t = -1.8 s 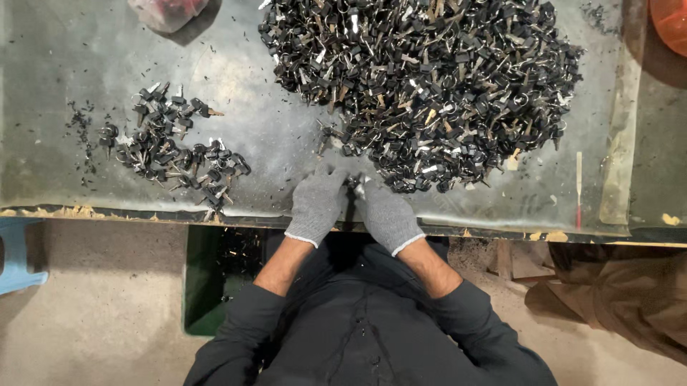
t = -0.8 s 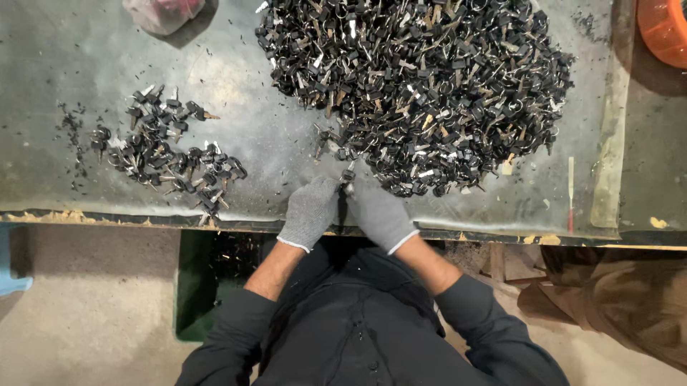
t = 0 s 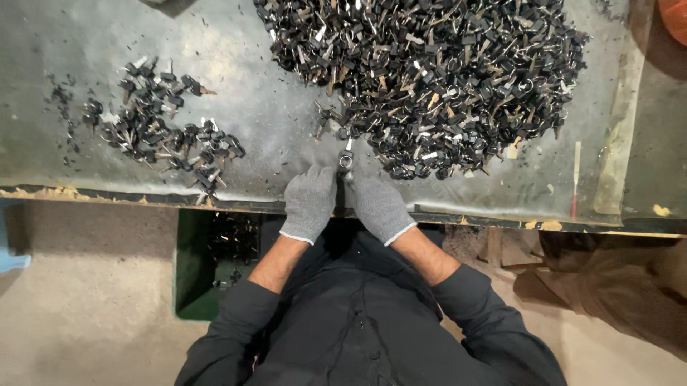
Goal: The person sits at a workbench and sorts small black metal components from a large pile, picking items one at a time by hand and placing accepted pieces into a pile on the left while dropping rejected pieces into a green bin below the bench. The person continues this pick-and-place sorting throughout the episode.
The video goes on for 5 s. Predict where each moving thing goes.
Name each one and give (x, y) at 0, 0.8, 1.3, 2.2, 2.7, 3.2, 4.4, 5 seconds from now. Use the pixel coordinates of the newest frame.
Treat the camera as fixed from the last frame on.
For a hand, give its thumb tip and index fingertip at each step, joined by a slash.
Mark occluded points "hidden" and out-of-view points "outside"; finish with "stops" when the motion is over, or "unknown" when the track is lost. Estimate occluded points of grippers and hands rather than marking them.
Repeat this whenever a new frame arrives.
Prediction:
small hand trimming knife: (349, 178) (352, 174) (370, 177) (354, 182) (346, 170) hidden (347, 172) hidden
black-headed keys on a ring: (346, 160) (330, 165) hidden hidden hidden hidden hidden hidden
black-headed keys on a ring: (325, 118) (325, 118) (332, 136) (343, 166) (342, 163) (347, 158) (343, 161) (345, 152)
left hand: (334, 182)/(331, 171) (322, 174)/(313, 179) (350, 168)/(345, 145) (336, 173)/(329, 162) (332, 174)/(333, 166) (332, 168)/(333, 165) (336, 174)/(335, 168) (330, 177)/(339, 159)
right hand: (356, 176)/(362, 144) (351, 183)/(359, 177) (357, 180)/(377, 164) (349, 189)/(362, 168) (346, 178)/(353, 171) (360, 177)/(358, 169) (350, 177)/(359, 148) (342, 177)/(352, 155)

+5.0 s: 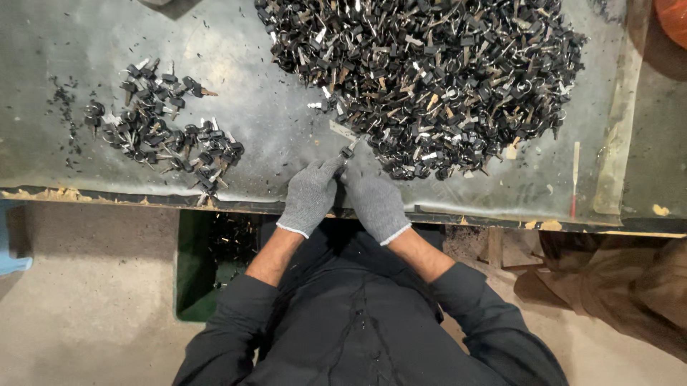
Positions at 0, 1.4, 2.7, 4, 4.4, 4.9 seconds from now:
left hand: (330, 178)/(339, 160) (335, 177)/(335, 174) (340, 174)/(341, 165) (332, 175)/(339, 154) (332, 176)/(329, 154) (337, 182)/(337, 174)
right hand: (342, 178)/(352, 156) (356, 176)/(367, 171) (347, 179)/(357, 141) (356, 182)/(353, 162) (350, 176)/(359, 144) (356, 181)/(365, 175)

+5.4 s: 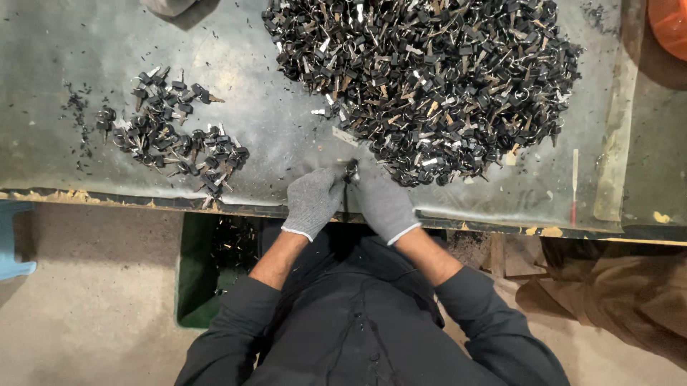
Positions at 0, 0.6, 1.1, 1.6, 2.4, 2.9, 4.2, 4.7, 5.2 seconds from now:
small hand trimming knife: (355, 177) (375, 184) (372, 193) (402, 193) (394, 184) (383, 195) (376, 192) (369, 193) (366, 186)
black-headed keys on a ring: (351, 167) (242, 140) stops
black-headed keys with shiny blades: (328, 112) (328, 112) (328, 112) (328, 112) (328, 112) (328, 112) (329, 112) (358, 188) (354, 165)
left hand: (340, 183)/(340, 177) (280, 167)/(273, 164) (279, 170)/(272, 167) (291, 177)/(281, 173) (290, 171)/(282, 171) (285, 174)/(278, 173) (326, 116)/(325, 105) (351, 204)/(356, 186) (347, 184)/(350, 173)
right hand: (358, 181)/(369, 147) (366, 192)/(375, 173) (366, 203)/(372, 180) (390, 197)/(405, 183) (383, 187)/(396, 173) (370, 199)/(384, 182) (368, 198)/(380, 177) (367, 206)/(365, 178) (359, 194)/(368, 184)

